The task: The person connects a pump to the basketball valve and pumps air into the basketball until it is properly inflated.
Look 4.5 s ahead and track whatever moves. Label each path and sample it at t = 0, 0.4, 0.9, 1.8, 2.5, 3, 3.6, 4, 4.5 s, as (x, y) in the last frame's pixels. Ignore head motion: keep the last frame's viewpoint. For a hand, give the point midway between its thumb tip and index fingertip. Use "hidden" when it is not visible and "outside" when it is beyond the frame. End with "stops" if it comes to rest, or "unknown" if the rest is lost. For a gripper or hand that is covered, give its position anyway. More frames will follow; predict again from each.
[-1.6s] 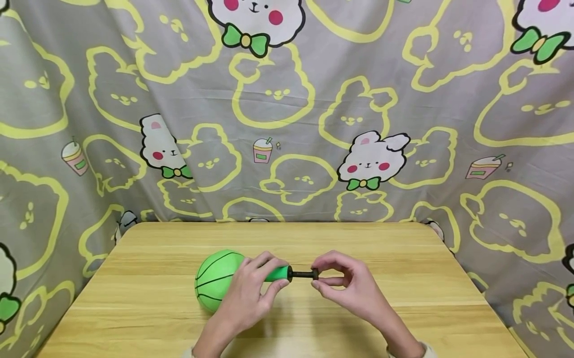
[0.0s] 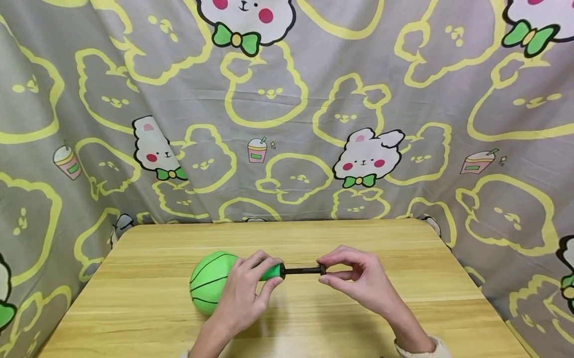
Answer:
left hand: (284, 273) (289, 276) (293, 281) (279, 271) (278, 269) (287, 273) (294, 280) (293, 280) (285, 274)
right hand: (323, 276) (312, 278) (303, 282) (325, 273) (330, 270) (315, 274) (304, 280) (304, 282) (316, 276)

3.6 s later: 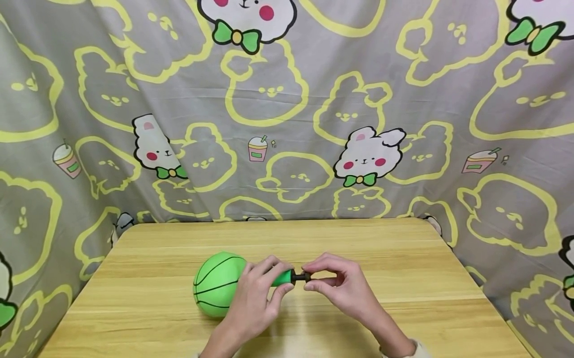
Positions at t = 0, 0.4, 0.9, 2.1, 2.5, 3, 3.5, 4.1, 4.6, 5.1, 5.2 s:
green and black hand pump: (289, 276) (288, 276) (282, 271) (278, 268) (282, 272) (288, 276) (285, 274) (272, 265) (272, 264) (275, 268) (277, 269)
left hand: (295, 279) (294, 280) (285, 274) (284, 271) (289, 274) (294, 279) (292, 277) (276, 267) (276, 267) (280, 270) (282, 271)
right hand: (305, 280) (305, 282) (317, 276) (327, 273) (313, 276) (303, 281) (308, 280) (329, 270) (334, 268) (325, 271) (323, 271)

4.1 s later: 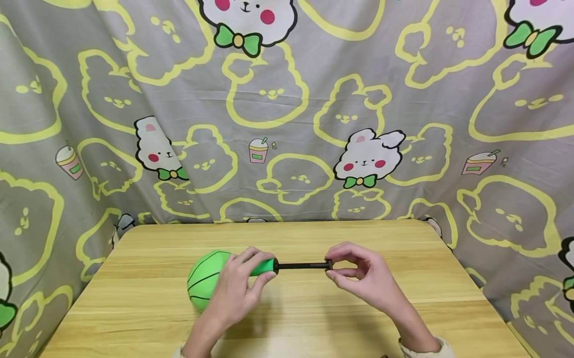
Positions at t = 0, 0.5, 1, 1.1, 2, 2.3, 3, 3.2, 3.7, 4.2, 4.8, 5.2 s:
green and black hand pump: (273, 266) (273, 265) (276, 268) (277, 269) (288, 277) (289, 277) (275, 267) (273, 265) (275, 267) (281, 272) (285, 275) (289, 277)
left hand: (277, 268) (276, 268) (281, 271) (282, 271) (296, 281) (294, 280) (278, 269) (277, 268) (280, 270) (287, 275) (292, 278) (297, 281)
right hand: (329, 271) (334, 269) (325, 271) (324, 272) (303, 282) (305, 284) (325, 271) (331, 269) (334, 272) (322, 276) (311, 279) (304, 283)

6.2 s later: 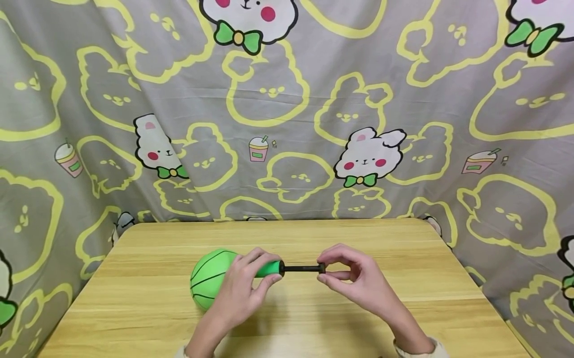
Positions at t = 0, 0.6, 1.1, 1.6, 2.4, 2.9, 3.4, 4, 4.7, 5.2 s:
green and black hand pump: (278, 267) (272, 263) (275, 266) (281, 270) (288, 276) (290, 276) (286, 273) (276, 265) (277, 266) (281, 270)
left hand: (283, 271) (277, 267) (281, 269) (288, 274) (296, 280) (296, 279) (291, 276) (279, 269) (282, 269) (287, 273)
right hand: (320, 273) (333, 269) (325, 271) (314, 276) (303, 281) (305, 282) (313, 278) (329, 270) (331, 271) (321, 274)

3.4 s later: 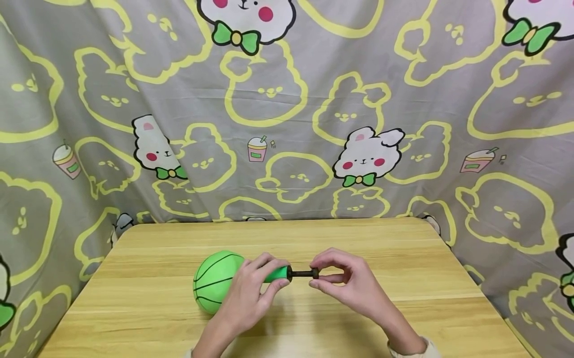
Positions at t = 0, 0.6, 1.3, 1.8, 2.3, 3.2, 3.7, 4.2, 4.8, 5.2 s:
green and black hand pump: (285, 272) (275, 265) (276, 266) (280, 269) (284, 272) (289, 277) (286, 274) (279, 269) stops
left hand: (291, 276) (279, 268) (281, 269) (286, 273) (290, 276) (295, 280) (291, 278) (284, 272) stops
right hand: (312, 278) (328, 269) (330, 270) (320, 273) (313, 277) (302, 283) (311, 281) (322, 274) (333, 269) (328, 271)

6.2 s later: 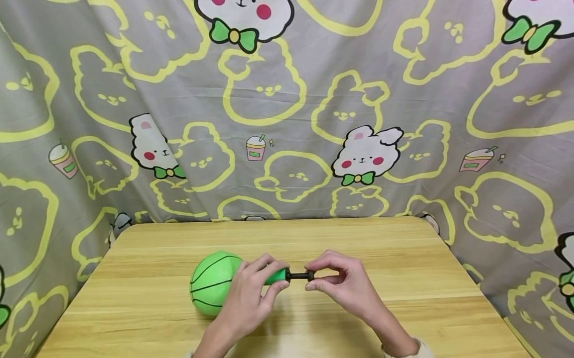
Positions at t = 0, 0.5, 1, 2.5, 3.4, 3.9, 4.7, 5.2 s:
left hand: (292, 278) (295, 281) (292, 279) (282, 271) (292, 278) (296, 282) (294, 278) (285, 272)
right hand: (307, 280) (302, 284) (309, 283) (327, 272) (310, 280) (302, 285) (320, 282) (339, 274)

